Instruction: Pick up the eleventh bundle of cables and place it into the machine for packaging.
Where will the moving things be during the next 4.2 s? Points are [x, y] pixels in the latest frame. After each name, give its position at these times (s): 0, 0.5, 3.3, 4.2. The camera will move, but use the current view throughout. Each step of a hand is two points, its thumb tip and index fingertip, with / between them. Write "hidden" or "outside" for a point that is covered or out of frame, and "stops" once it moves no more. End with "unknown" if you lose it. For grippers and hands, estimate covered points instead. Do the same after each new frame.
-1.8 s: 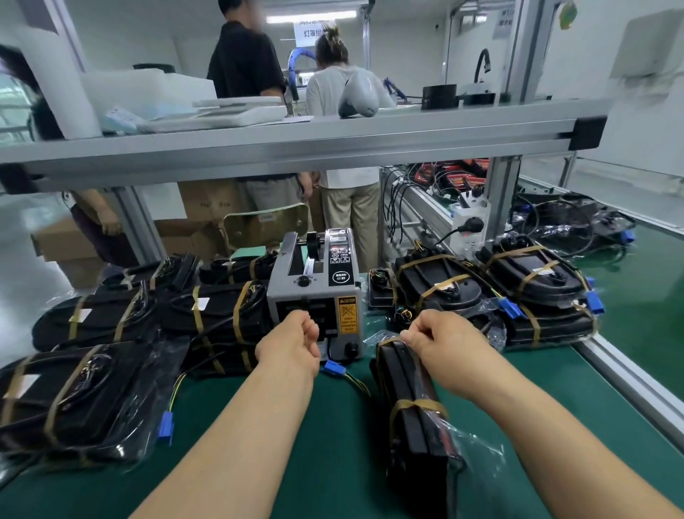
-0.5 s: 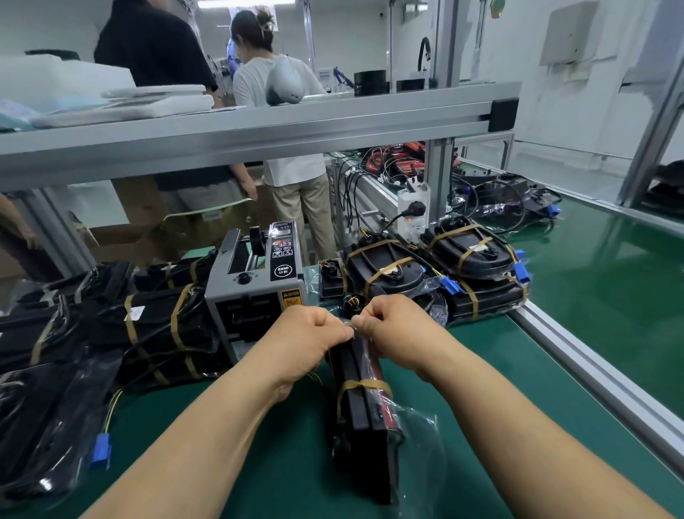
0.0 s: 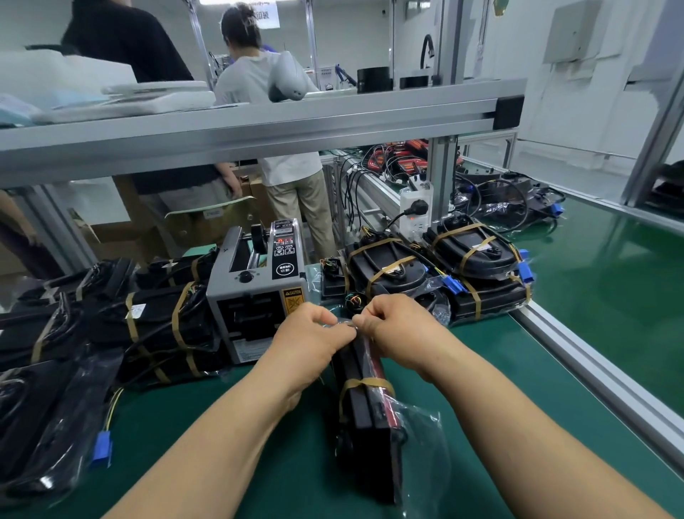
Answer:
black lamp unit with cable, tan bands and plastic wrap: [369, 412] [370, 416] [145, 259] [129, 264]
left hand: [355, 324]/[343, 322] [368, 327]/[347, 324] [120, 258]/[105, 265] [229, 242]/[232, 224]
right hand: [351, 313]/[363, 330] [357, 314]/[367, 332] [183, 247]/[188, 249] [249, 263]/[246, 224]

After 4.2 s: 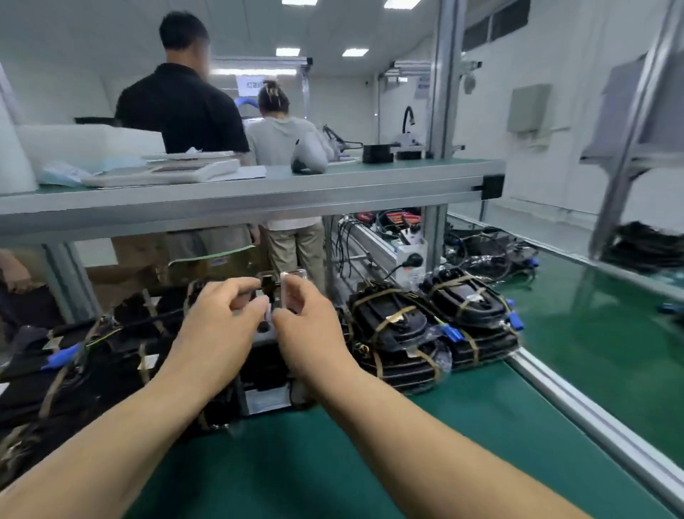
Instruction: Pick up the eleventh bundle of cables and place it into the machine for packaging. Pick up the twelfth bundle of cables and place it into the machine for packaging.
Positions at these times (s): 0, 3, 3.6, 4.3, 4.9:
black lamp unit with cable, tan bands and plastic wrap: [387, 316] hidden [316, 409] [347, 467] [356, 481]

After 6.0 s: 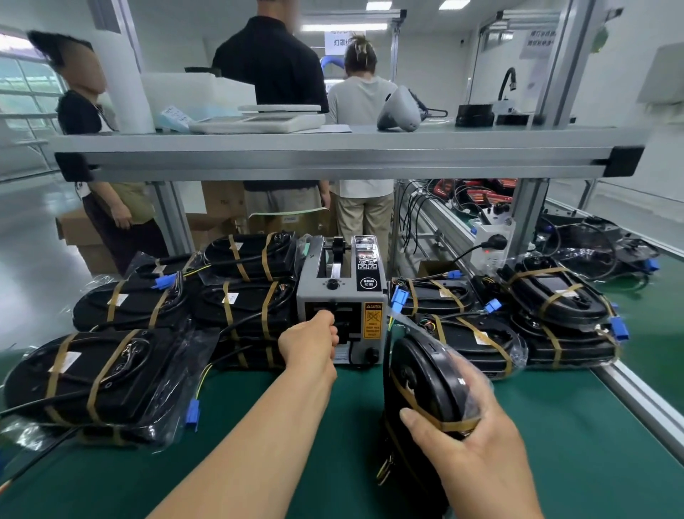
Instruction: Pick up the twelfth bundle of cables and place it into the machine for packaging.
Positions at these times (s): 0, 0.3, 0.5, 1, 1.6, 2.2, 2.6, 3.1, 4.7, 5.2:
black lamp unit with cable, tan bands and plastic wrap: [430, 412] [431, 412] [423, 416] [418, 423] [424, 423] [424, 424] [420, 426] [421, 419] hidden hidden
left hand: [330, 318]/[333, 323] [368, 340]/[365, 354] [392, 360]/[397, 373] [402, 351]/[395, 364] [411, 354]/[409, 366] [411, 359]/[405, 365] [411, 365]/[398, 349] [418, 342]/[404, 350] unknown
right hand: [393, 428]/[427, 358] [405, 415]/[434, 354] [407, 389]/[425, 344] [474, 355]/[410, 342] [465, 355]/[410, 357] [464, 352]/[411, 352] [462, 358]/[408, 362] [426, 353]/[417, 335] unknown

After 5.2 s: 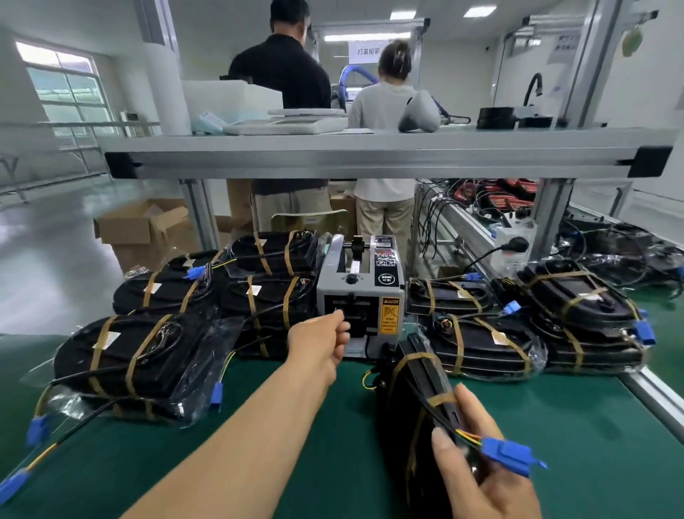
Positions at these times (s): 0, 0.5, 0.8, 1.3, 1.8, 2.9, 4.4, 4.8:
black lamp unit with cable, tan bands and plastic wrap: hidden hidden [440, 454] [429, 435] [424, 437] [424, 430] [423, 418] [421, 419]

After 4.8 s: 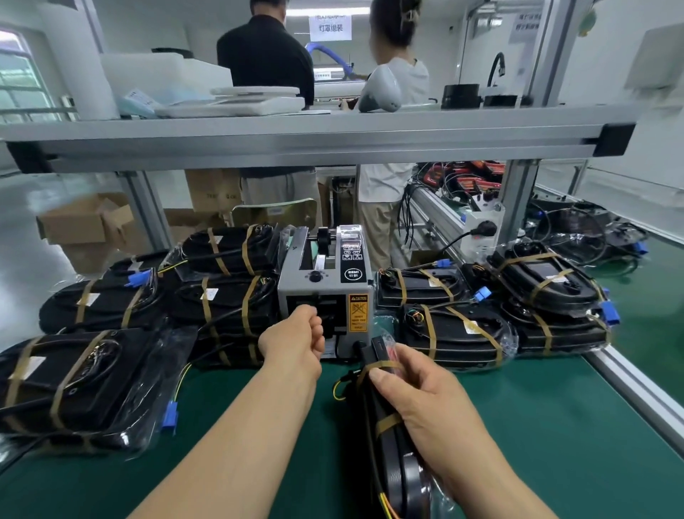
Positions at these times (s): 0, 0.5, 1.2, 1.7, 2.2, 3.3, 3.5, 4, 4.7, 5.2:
black lamp unit with cable, tan bands and plastic wrap: [393, 428] [396, 429] [395, 434] [393, 433] [393, 434] [405, 448] [416, 448] [407, 395] [411, 400] [407, 410]
left hand: [313, 308]/[313, 314] [384, 333]/[377, 340] [388, 334]/[381, 340] [389, 336]/[381, 341] [386, 336]/[377, 343] [403, 357]/[388, 349] [410, 359]/[415, 359] [308, 311]/[315, 322] [314, 311]/[308, 319] [398, 341]/[390, 353]
right hand: [371, 374]/[380, 350] [376, 378]/[380, 359] [376, 376]/[378, 356] [374, 377]/[377, 358] [374, 376]/[378, 355] [356, 388]/[386, 403] [374, 405]/[379, 398] [370, 409]/[393, 346] [373, 433]/[405, 347] [388, 450]/[401, 364]

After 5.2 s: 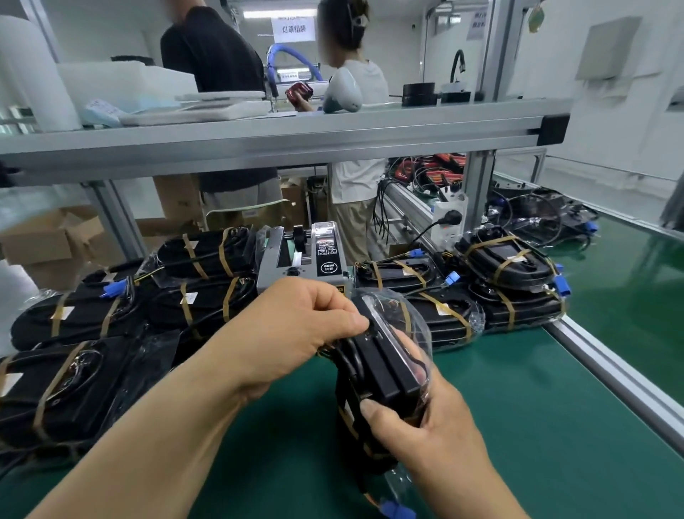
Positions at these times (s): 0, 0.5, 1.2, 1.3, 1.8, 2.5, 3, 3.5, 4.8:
black lamp unit with cable, tan bands and plastic wrap: [379, 380] [375, 383] [375, 382] [375, 382] [375, 384] [382, 386] [364, 383] [354, 397] [354, 405]
left hand: [369, 321]/[362, 332] [373, 328]/[365, 341] [373, 334]/[363, 339] [376, 330]/[359, 322] [359, 334]/[353, 328] [393, 367]/[351, 311] [389, 378]/[366, 310] [400, 449]/[376, 381] [290, 306]/[296, 312]
right hand: [365, 418]/[370, 338] [360, 432]/[361, 339] [359, 433]/[361, 338] [358, 433]/[361, 340] [359, 435]/[365, 340] [365, 450]/[376, 342] [337, 492]/[375, 342] [397, 387]/[403, 393] [372, 389]/[400, 418]

